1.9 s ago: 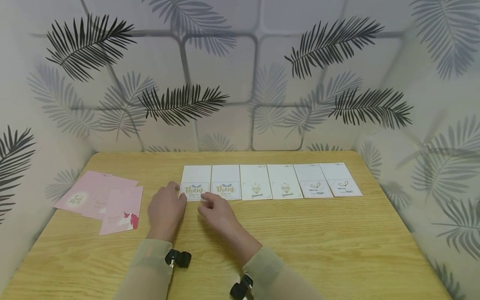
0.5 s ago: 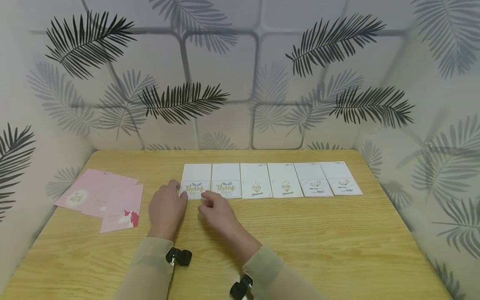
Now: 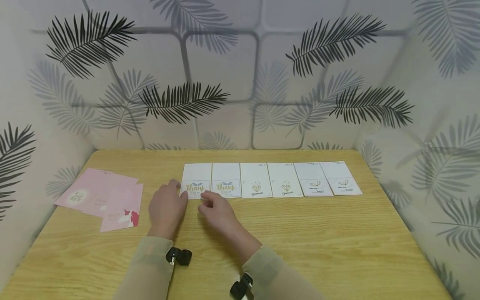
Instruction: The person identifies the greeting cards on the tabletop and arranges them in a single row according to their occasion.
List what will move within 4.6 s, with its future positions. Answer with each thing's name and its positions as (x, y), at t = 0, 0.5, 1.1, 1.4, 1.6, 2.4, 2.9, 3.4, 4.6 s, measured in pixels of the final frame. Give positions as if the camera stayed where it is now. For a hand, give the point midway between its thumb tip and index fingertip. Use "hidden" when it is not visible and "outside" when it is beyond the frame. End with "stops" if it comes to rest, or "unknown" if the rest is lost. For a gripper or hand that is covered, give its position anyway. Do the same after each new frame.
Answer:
pink card with red butterfly design: (123, 207) (123, 207) (123, 207) (123, 207) (123, 207) (124, 205) (125, 206) (125, 209) (134, 210)
left hand: (188, 186) (186, 186) (153, 193) (135, 199) (123, 203) (119, 214) stops
right hand: (205, 197) (205, 196) (187, 198) (175, 203) (166, 205) (153, 205) (152, 204) (151, 206) (153, 209)

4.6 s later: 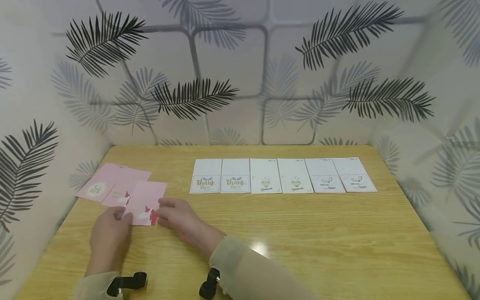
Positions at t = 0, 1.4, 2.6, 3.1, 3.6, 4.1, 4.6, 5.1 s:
pink card with red butterfly design: (145, 203) (165, 173) (174, 174) stops
left hand: (135, 206) (157, 179) (166, 178) (167, 178) (168, 180) stops
right hand: (165, 202) (181, 189) (183, 191) stops

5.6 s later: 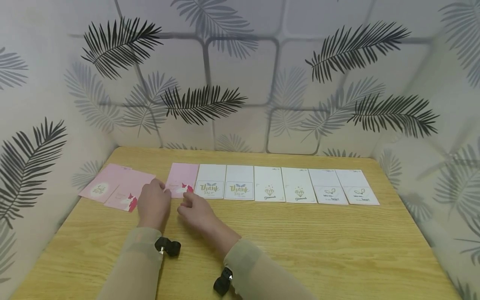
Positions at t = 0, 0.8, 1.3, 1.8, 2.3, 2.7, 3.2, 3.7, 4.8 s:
left hand: (172, 187) (170, 185) (139, 192) (118, 197) (119, 196) (121, 199) (122, 201) (125, 201) (128, 205)
right hand: (187, 197) (187, 197) (174, 199) (156, 202) (149, 199) stops

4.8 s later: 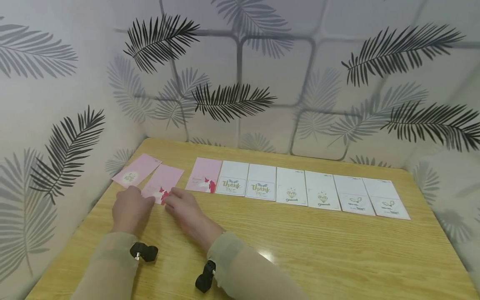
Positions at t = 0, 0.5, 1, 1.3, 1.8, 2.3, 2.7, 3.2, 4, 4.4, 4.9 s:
pink card with red butterfly design: (161, 183) (160, 184) (159, 185) (157, 182) (162, 173) (169, 168) (173, 170) (175, 170) stops
left hand: (153, 194) (153, 195) (151, 191) (146, 188) (152, 180) (161, 174) (165, 175) (166, 175) (167, 176) (166, 175) (154, 171)
right hand: (174, 190) (174, 190) (175, 191) (176, 191) (177, 188) (185, 180) (189, 181) (186, 183) (185, 184) stops

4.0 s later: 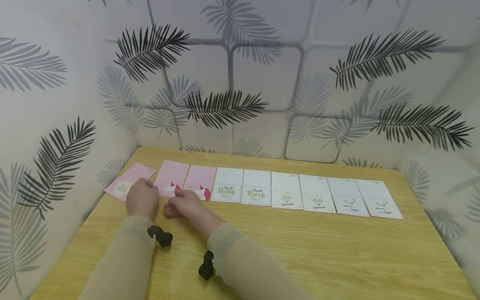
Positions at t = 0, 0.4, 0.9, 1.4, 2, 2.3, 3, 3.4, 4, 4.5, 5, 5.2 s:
pink card with round white emblem: (130, 181) (130, 181) (130, 181) (131, 181) (130, 182) (131, 182) (127, 184) (129, 180) (149, 172) (152, 171) (146, 172) (143, 172)
left hand: (161, 184) (160, 183) (147, 180) (127, 184) (123, 188) (124, 189) (121, 190) (120, 187) (140, 180) (144, 177) (139, 180) (135, 181)
right hand: (179, 192) (179, 192) (176, 191) (171, 193) (165, 197) (166, 197) (168, 198) (167, 196) (169, 185) (171, 186) (165, 186) (163, 185)

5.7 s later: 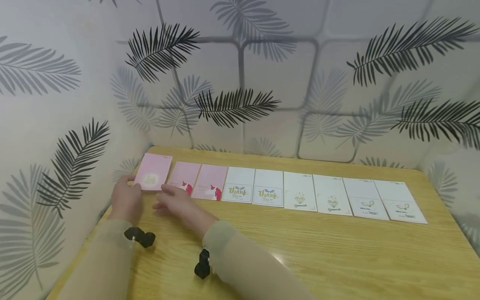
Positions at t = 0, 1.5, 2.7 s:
left hand: (145, 179) (151, 181) (165, 180)
right hand: (167, 188) (171, 192) (191, 185)

